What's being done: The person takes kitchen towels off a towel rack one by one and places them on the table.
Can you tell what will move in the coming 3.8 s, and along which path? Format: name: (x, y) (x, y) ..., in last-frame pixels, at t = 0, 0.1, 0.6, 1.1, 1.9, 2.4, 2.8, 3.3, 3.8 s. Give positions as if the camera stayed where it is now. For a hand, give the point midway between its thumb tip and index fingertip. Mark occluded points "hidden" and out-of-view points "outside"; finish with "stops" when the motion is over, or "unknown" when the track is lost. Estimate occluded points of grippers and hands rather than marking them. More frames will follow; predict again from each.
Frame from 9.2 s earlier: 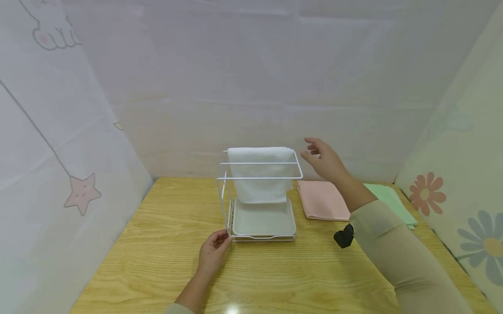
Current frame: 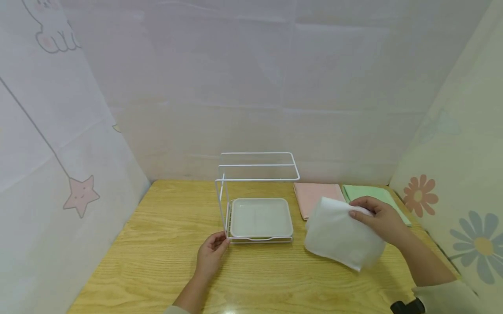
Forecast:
white towel: (343, 234) (344, 237) (344, 259) (341, 261) (335, 263) (334, 261) stops
right hand: (343, 209) (343, 213) (340, 231) (335, 225) (328, 229) (327, 228) (328, 223) (318, 236) (312, 243)

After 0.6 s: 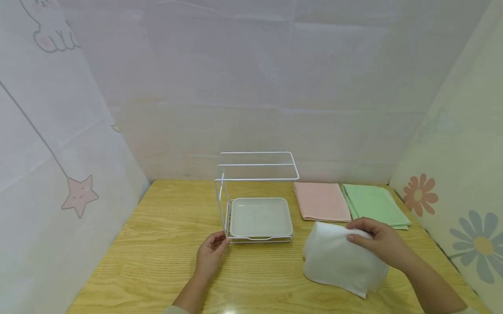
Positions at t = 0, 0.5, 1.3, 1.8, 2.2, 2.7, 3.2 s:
white towel: (344, 259) (341, 261) (335, 263) (334, 261) stops
right hand: (340, 231) (335, 224) (327, 228) (326, 228) (328, 223) (318, 236) (312, 242)

